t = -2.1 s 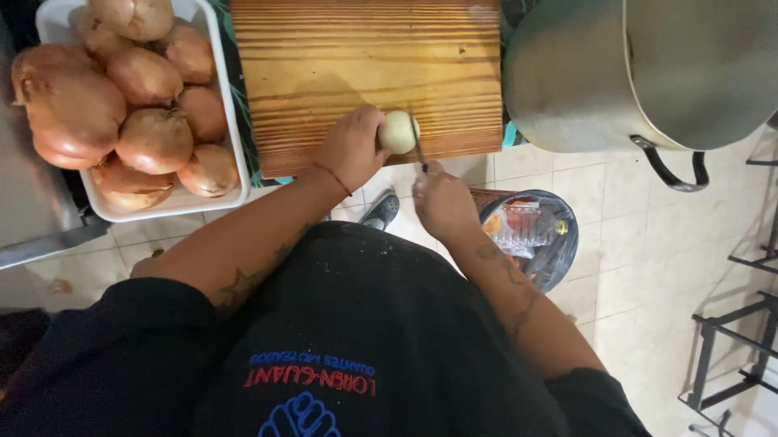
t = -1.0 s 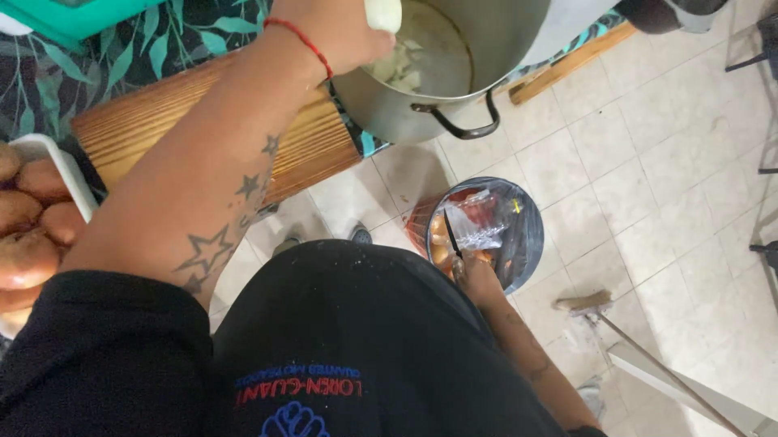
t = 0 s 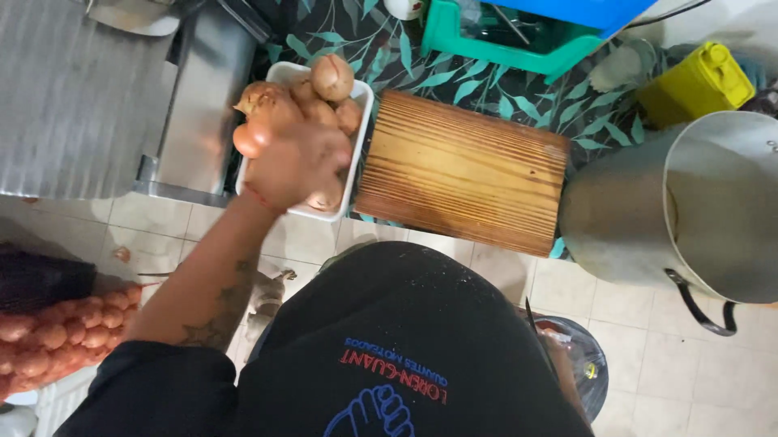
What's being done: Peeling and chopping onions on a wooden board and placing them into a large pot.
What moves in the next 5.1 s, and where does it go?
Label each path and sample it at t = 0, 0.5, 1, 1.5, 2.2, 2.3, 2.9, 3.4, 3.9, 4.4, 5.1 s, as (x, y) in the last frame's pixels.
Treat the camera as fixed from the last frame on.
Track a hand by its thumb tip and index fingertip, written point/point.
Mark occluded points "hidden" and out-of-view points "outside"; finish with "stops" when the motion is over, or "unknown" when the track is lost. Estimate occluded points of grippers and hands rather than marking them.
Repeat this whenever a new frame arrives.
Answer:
black-handled kitchen knife: (531, 320) (511, 360) (489, 401) outside outside outside outside outside outside outside outside
large round onion: (332, 76) (332, 76) (358, 67) (611, 382) outside outside outside outside outside outside outside
left hand: (339, 154)/(326, 155) (313, 79)/(288, 47) (372, 86)/(355, 52) (593, 409)/(656, 370) outside outside outside outside outside outside outside
right hand: (516, 341)/(514, 325) (502, 368)/(504, 360) (487, 419)/(485, 421) outside/(636, 416) outside outside outside outside outside outside outside

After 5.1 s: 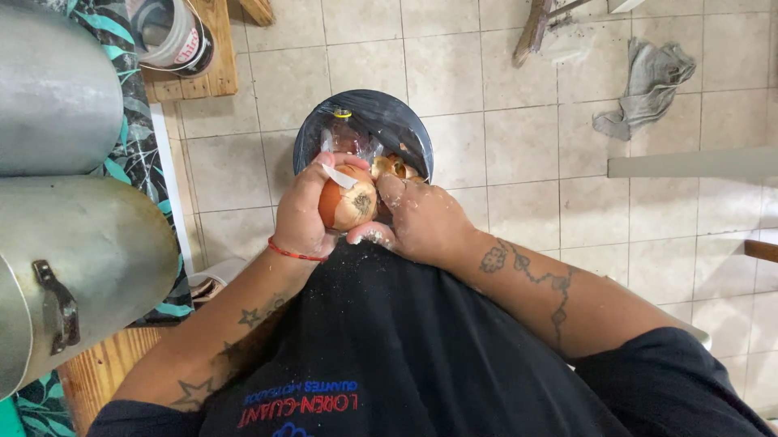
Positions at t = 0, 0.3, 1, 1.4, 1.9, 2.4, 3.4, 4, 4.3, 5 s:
black-handled kitchen knife: (349, 181) (345, 180) (369, 162) (345, 230) (371, 180) (386, 173) (368, 180) (359, 194) (358, 207) (359, 201)
large round onion: (348, 200) (346, 181) (360, 193) (335, 177) (282, 171) (303, 198) (336, 213) (346, 231) (347, 231) (348, 203)
left hand: (325, 160)/(358, 164) (312, 145)/(346, 146) (351, 171)/(364, 167) (318, 161)/(333, 171) (255, 156)/(284, 157) (328, 221)/(294, 170) (337, 262)/(338, 177) (331, 281)/(354, 188) (331, 280)/(350, 188) (372, 246)/(334, 161)
right hand: (354, 235)/(383, 190) (362, 211)/(383, 192) (384, 177)/(403, 203) (364, 235)/(398, 230) (392, 188)/(408, 188) (397, 180)/(406, 180) (366, 226)/(375, 197) (364, 285)/(391, 211) (364, 275)/(393, 221) (365, 231)/(382, 240)

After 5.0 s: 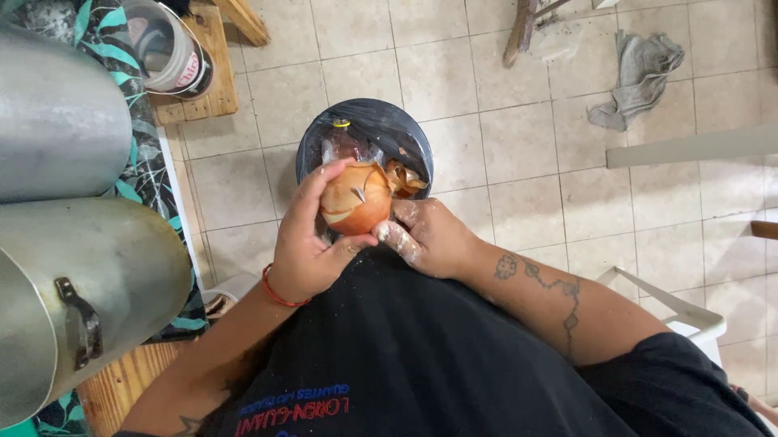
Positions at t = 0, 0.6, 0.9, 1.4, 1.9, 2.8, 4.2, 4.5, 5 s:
black-handled kitchen knife: (365, 198) (363, 163) (363, 158) (386, 173) (403, 184) (339, 201) (341, 197) (339, 198) (341, 192)
large round onion: (355, 198) (353, 183) (354, 186) (349, 185) (320, 204) (324, 223) (337, 234) (336, 227) (333, 206)
left hand: (380, 238)/(339, 159) (381, 212)/(333, 151) (390, 215)/(335, 156) (376, 213)/(337, 159) (341, 232)/(310, 169) (343, 257)/(312, 189) (343, 287)/(338, 208) (343, 271)/(336, 188) (361, 253)/(328, 170)
right hand: (372, 226)/(390, 234) (373, 184)/(379, 218) (372, 180)/(386, 212) (351, 219)/(392, 229) (405, 188)/(421, 187) (349, 245)/(365, 211) (352, 279)/(370, 204) (358, 259)/(379, 206) (357, 226)/(370, 228)

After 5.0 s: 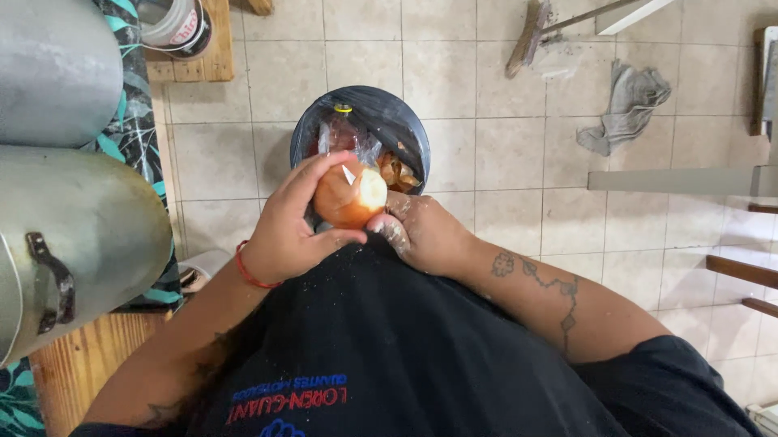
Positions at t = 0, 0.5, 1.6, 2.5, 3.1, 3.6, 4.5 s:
black-handled kitchen knife: (354, 180) (347, 176) hidden (361, 166) (363, 187) (373, 194) (369, 184)
large round onion: (349, 194) (345, 180) (323, 187) (323, 184) (341, 188) (326, 178) (348, 191)
left hand: (371, 245)/(348, 156) (361, 199)/(325, 147) (347, 213)/(315, 151) (332, 213)/(325, 154) (363, 226)/(333, 153) (346, 209)/(319, 154) (380, 231)/(335, 155)
right hand: (368, 217)/(377, 221) (358, 198)/(374, 224) (389, 178)/(407, 176) (381, 197)/(383, 201) (381, 219)/(391, 217) (392, 225)/(397, 221) (373, 203)/(383, 203)

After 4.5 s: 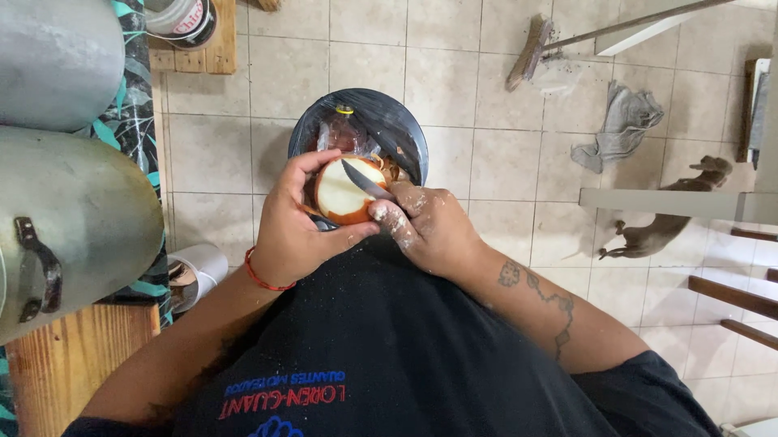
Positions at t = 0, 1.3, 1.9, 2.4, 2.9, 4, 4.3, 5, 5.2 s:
black-handled kitchen knife: (371, 185) (405, 143) (405, 148) (417, 136) (395, 157) (408, 153) (405, 153) (411, 143) (418, 146)
large round onion: (350, 191) (348, 186) (367, 178) (393, 178) (379, 188) (380, 187) (373, 187) (386, 183) (396, 180)
thick outer layer of onion peel: hidden hidden hidden (343, 191) (336, 192) (338, 197) (335, 193) (343, 176) (343, 169)
left hand: (380, 232)/(339, 153) (361, 225)/(339, 153) (355, 191)/(335, 189) (323, 183)/(313, 194) (366, 206)/(344, 186) (367, 218)/(348, 167) (360, 206)/(349, 165) (351, 183)/(337, 186) (348, 176)/(345, 173)
right hand: (375, 203)/(384, 204) (374, 200)/(384, 173) (364, 196)/(385, 163) (399, 188)/(393, 161) (391, 193)/(382, 169) (372, 189)/(387, 167) (366, 197)/(388, 175) (378, 184)/(394, 172) (403, 176)/(398, 166)

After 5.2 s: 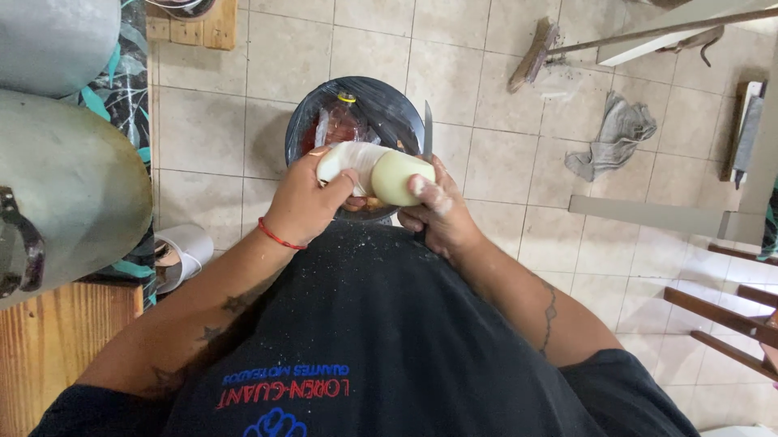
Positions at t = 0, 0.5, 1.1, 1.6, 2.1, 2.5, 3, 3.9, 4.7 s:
black-handled kitchen knife: (428, 146) (430, 164) (420, 190) (442, 170) (474, 190) (492, 200) (480, 206) (406, 228) (198, 341)
large round onion: (402, 178) (400, 166) (390, 181) (434, 178) (464, 196) (478, 207) (464, 211) (349, 236) (62, 409)
thick outer layer of onion peel: (348, 163) (340, 165) (336, 177) (320, 165) (372, 187) (368, 194) (362, 208) hidden hidden
left hand: (353, 171)/(350, 167) (342, 172)/(342, 159) (338, 187)/(351, 164) (313, 171)/(331, 155) (375, 199)/(371, 180) (378, 176)/(369, 183) (348, 184)/(357, 159) (336, 244)/(353, 218) (102, 402)/(31, 409)
right hand: (411, 175)/(404, 164) (430, 155)/(400, 160) (406, 179)/(385, 170) (461, 173)/(417, 167) (484, 195)/(444, 183) (493, 204)/(462, 195) (478, 207)/(450, 198) (397, 228)/(385, 226) (221, 352)/(216, 339)

